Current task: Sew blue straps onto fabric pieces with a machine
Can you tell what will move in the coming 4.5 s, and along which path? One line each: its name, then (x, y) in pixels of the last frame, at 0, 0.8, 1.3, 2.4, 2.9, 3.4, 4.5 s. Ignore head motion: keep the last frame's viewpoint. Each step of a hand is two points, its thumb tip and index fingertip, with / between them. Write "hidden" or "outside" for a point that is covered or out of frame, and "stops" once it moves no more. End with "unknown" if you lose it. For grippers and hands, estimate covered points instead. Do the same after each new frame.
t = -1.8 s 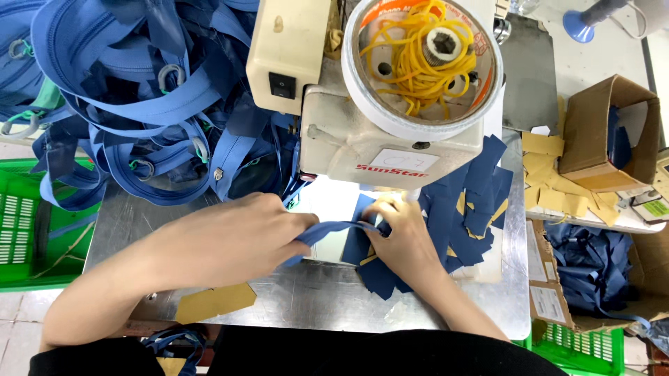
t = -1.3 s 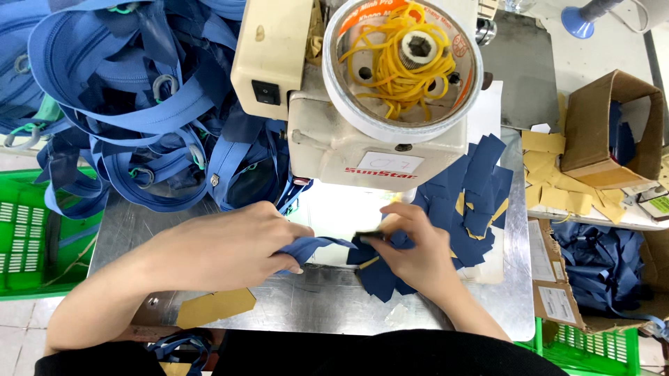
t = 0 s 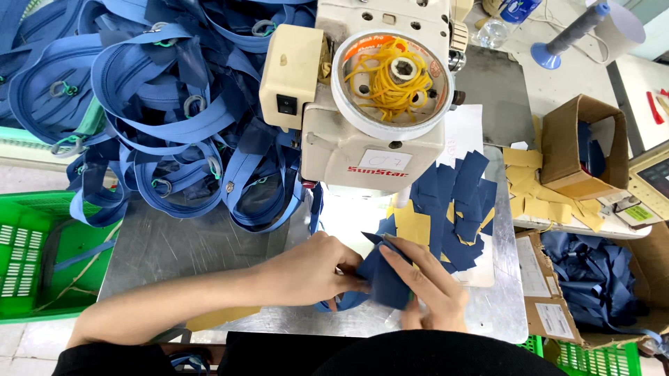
blue zipper strap: (343, 300) (329, 281) (332, 295) (342, 299) (339, 295) stops
dark blue fabric piece: (387, 274) (370, 247) (370, 246) (359, 254) (367, 247) stops
left hand: (372, 290)/(365, 297) (372, 256)/(341, 262) (369, 251)/(337, 262) (367, 264)/(365, 256) (372, 251)/(359, 262) (372, 251)/(326, 258) (370, 252)/(317, 257)
right hand: (409, 277)/(381, 252) (352, 289)/(377, 253) (360, 280)/(361, 289) (364, 272)/(368, 280) (357, 287)/(370, 311) (357, 285)/(363, 304) (384, 275)/(385, 289)

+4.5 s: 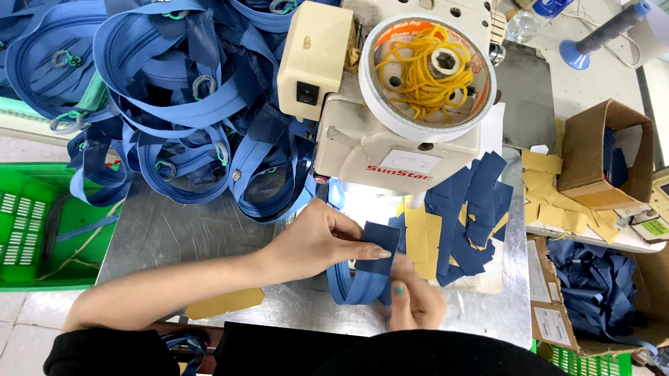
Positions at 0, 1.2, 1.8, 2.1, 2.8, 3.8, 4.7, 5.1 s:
blue zipper strap: (350, 294) (345, 295) (346, 295) (345, 297) (349, 297) (347, 294) (329, 282) (331, 258)
dark blue fabric piece: (377, 248) (374, 249) (375, 246) (378, 250) (377, 250) (377, 244) (365, 224) (353, 213)
left hand: (385, 254)/(328, 256) (383, 256)/(332, 268) (383, 250)/(322, 249) (382, 255)/(325, 257) (384, 255)/(326, 252) (385, 251)/(339, 260) (306, 201)/(320, 199) (322, 195)/(329, 210)
right hand: (396, 277)/(395, 292) (434, 270)/(431, 250) (393, 280)/(388, 271) (381, 302)/(374, 285) (378, 309)/(374, 285) (375, 296)/(370, 276) (363, 264)/(371, 268) (358, 225)/(353, 225)

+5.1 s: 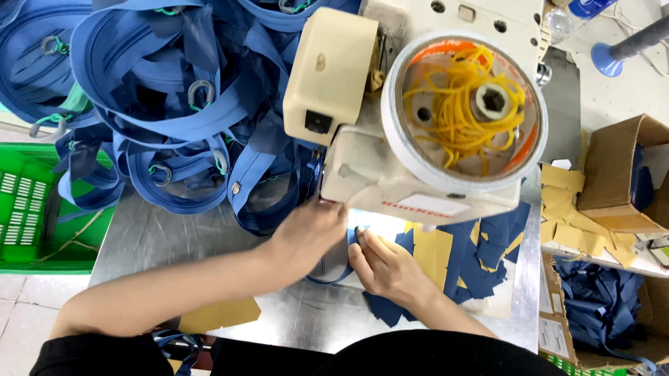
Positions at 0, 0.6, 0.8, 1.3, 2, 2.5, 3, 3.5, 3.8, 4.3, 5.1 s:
blue zipper strap: (330, 279) (335, 275) (339, 274) (336, 281) (339, 283) (341, 276) (337, 277) (336, 279) (336, 278) (332, 277) (330, 324)
dark blue fabric piece: (356, 231) hidden hidden hidden hidden hidden hidden hidden hidden hidden (347, 269)
left hand: (325, 209)/(331, 226) (330, 227)/(341, 240) (328, 229)/(336, 245) (325, 227)/(335, 244) (323, 227)/(332, 246) (329, 225)/(338, 239) (318, 221)/(326, 238) (321, 216)/(323, 237) (320, 218)/(324, 240) (322, 228)/(325, 245) (348, 258)/(347, 260)
right hand: (361, 246)/(356, 244) (365, 234)/(363, 238) (367, 235)/(360, 232) (361, 242)/(364, 247) (361, 244)/(362, 245) (370, 255)/(357, 239) (366, 258)/(352, 239) (366, 262)/(353, 241) (366, 260)/(353, 240) (356, 256)/(348, 238) (371, 319)/(378, 277)

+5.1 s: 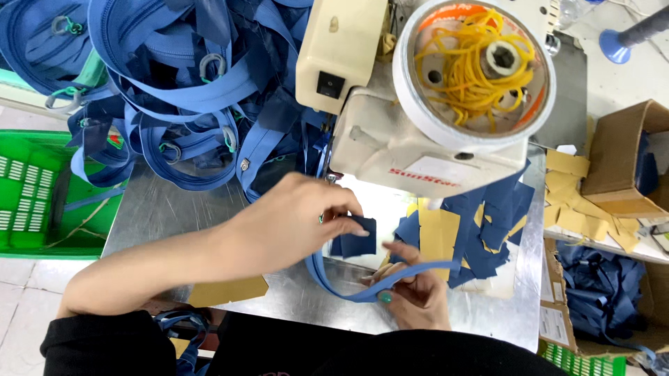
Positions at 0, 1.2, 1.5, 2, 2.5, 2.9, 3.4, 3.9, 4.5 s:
blue zipper strap: (340, 292) (352, 295) (352, 298) (352, 303) (355, 303) (360, 312) (349, 309) stops
dark blue fabric piece: (358, 236) (379, 263) (385, 249) (386, 254) (397, 260) (401, 281) (373, 277) stops
left hand: (359, 225)/(358, 229) (380, 270)/(395, 226) (395, 252)/(387, 253) (395, 255)/(342, 253) (401, 277)/(369, 285) (401, 303)/(376, 304) (378, 289)/(357, 293) (379, 289)/(353, 296) (379, 291)/(355, 300)
right hand: (379, 291)/(386, 251) (380, 276)/(380, 272) (374, 283)/(362, 301) (375, 288)/(394, 320) (400, 285)/(404, 291) (412, 275)/(402, 267) (364, 303)/(379, 326) (365, 302)/(376, 323) (369, 300)/(379, 326)

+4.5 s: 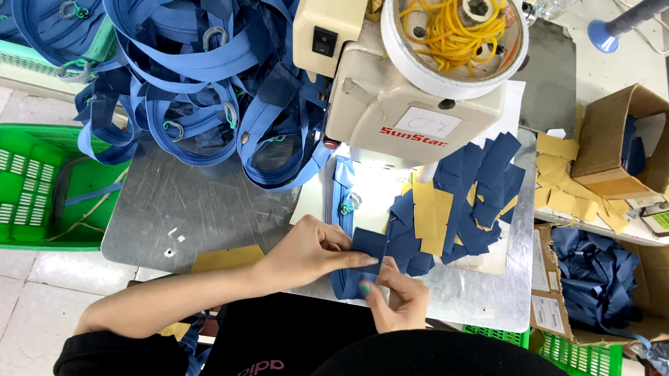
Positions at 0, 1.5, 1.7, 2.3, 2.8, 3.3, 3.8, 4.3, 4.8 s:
blue zipper strap: (345, 285) (343, 287) (342, 284) (342, 282) (338, 272) (330, 234) (338, 227) stops
dark blue fabric piece: (367, 251) (369, 251) (368, 252) (369, 242) (376, 219) (366, 176) hidden hidden hidden
left hand: (372, 263)/(349, 274) (371, 265)/(347, 276) (371, 264)/(343, 274) (375, 254)/(359, 265) (313, 187)/(323, 177) (322, 159)/(330, 163) (343, 179)/(346, 189) (335, 194)/(344, 203) (331, 194)/(340, 204)
right hand: (363, 275)/(372, 301) (357, 281)/(367, 292) (360, 294)/(360, 284) (365, 296)/(361, 281) (373, 265)/(381, 272) (363, 201)/(359, 203) (366, 187)/(362, 192) stops

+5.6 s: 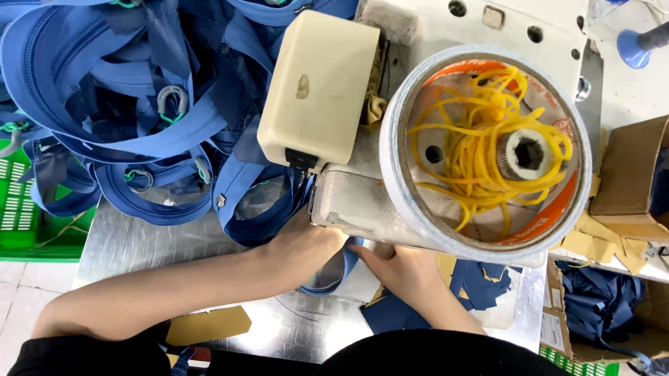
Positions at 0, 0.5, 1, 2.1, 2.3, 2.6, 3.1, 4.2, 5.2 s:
left hand: (316, 239)/(321, 255) (332, 219)/(330, 240) (324, 226)/(327, 248) (320, 223)/(327, 256) (320, 224)/(333, 250) (320, 224)/(335, 248) (322, 226)/(339, 249) (339, 223)/(335, 243) (331, 224)/(329, 247)
right hand: (360, 250)/(384, 250) (356, 243)/(383, 257) (360, 241)/(390, 267) (355, 243)/(386, 264) (357, 241)/(385, 265) (359, 241)/(387, 266) (360, 244)/(386, 263) (359, 247)/(372, 243) (361, 255)/(373, 258)

